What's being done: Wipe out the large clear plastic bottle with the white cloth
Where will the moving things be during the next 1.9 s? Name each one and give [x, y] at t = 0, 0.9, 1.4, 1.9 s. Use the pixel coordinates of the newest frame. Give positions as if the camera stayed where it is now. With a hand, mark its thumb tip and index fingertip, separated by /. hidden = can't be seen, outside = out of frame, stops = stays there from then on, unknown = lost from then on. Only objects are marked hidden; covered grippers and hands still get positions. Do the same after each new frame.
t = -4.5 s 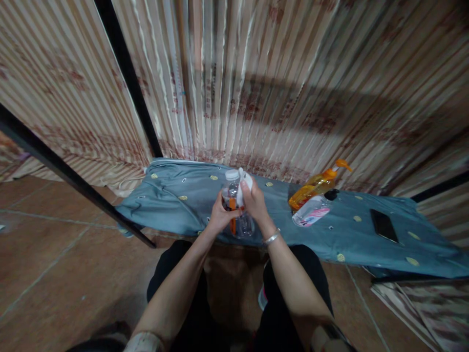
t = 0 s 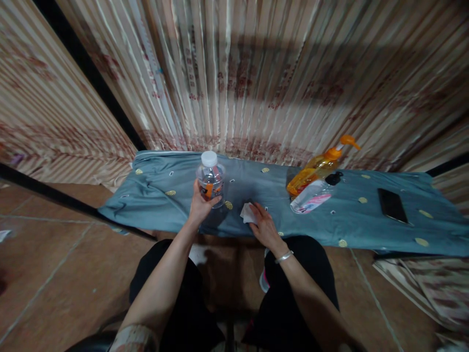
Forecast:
right hand: [252, 222]/[248, 206] [250, 222]/[248, 204] [343, 224]/[337, 217] unknown

